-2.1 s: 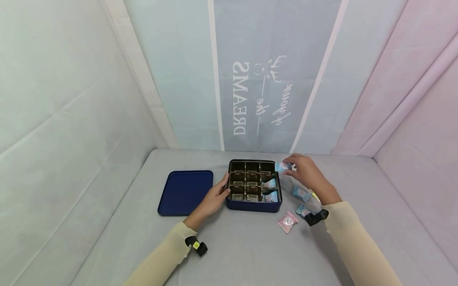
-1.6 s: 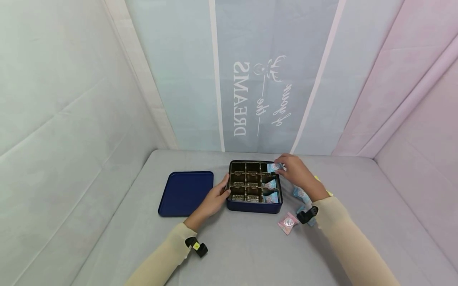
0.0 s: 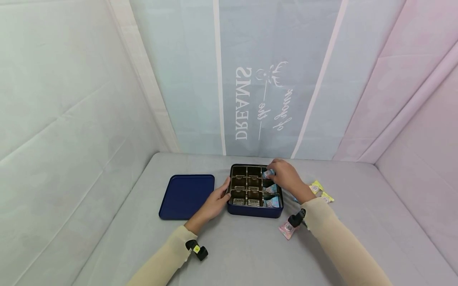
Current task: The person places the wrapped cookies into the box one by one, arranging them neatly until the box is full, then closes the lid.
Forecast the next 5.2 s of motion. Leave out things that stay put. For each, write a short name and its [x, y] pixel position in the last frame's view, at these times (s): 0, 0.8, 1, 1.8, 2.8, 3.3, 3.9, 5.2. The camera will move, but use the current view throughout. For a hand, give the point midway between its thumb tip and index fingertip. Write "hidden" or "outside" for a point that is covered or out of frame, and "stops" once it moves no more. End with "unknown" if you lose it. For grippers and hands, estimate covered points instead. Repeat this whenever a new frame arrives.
right hand: [271, 174] [269, 175] [269, 175] [271, 176] [281, 176] [291, 181] [301, 190] [308, 204]

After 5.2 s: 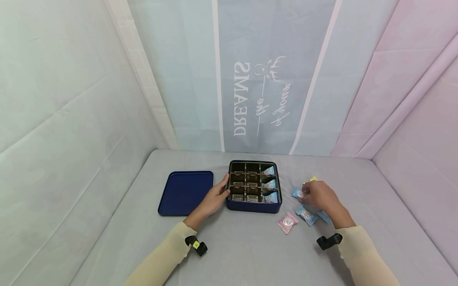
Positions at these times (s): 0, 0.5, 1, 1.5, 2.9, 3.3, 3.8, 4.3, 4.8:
light blue wrapped cookie: [300, 194] [301, 193] [302, 191] [301, 187] [287, 183] [276, 184] [266, 187] [259, 192] [256, 193]
right hand: [307, 199] [307, 200] [309, 195] [308, 190] [291, 186] [281, 186] [271, 190] [264, 194] [261, 197]

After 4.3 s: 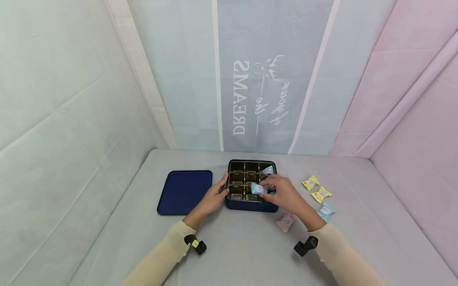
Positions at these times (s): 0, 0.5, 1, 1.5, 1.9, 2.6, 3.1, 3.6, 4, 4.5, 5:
light blue wrapped cookie: [258, 189] [256, 191] [254, 191] [252, 192] stops
right hand: [263, 192] [260, 194] [258, 195] [257, 195] [256, 195] [255, 196] [254, 197] [253, 197] [253, 197] [254, 194] [258, 191]

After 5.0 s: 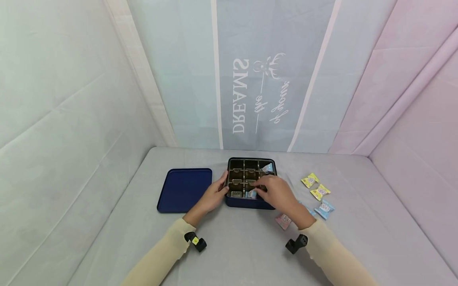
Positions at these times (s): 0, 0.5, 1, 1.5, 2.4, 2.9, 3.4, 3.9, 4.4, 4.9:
right hand: [258, 190] [265, 192] [276, 192] [286, 199] [289, 215] stops

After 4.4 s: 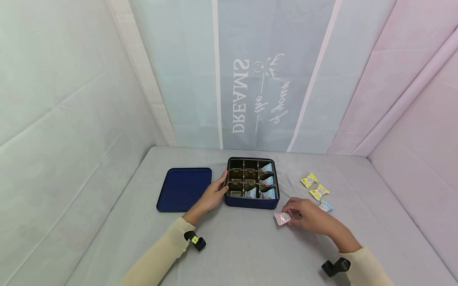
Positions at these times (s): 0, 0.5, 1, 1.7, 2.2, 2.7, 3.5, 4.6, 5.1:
pink wrapped cookie: [283, 218] [282, 214] [281, 209] [279, 196] [276, 188] [272, 182] [264, 178] [255, 176] [254, 176]
right hand: [289, 221] [289, 218] [288, 214] [286, 200] [282, 191] [279, 185] [270, 182] [261, 178] [260, 179]

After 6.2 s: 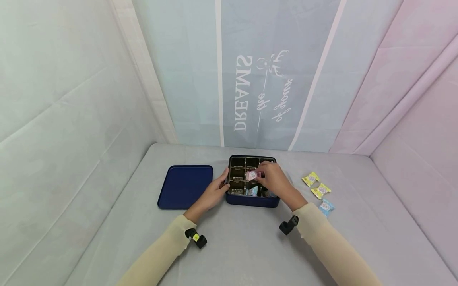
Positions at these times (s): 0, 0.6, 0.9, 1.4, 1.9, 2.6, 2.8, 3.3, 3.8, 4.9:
right hand: [258, 177] [256, 178] [256, 178] [259, 177] [270, 174] [290, 172] [296, 170] [312, 169] [317, 175] [315, 180]

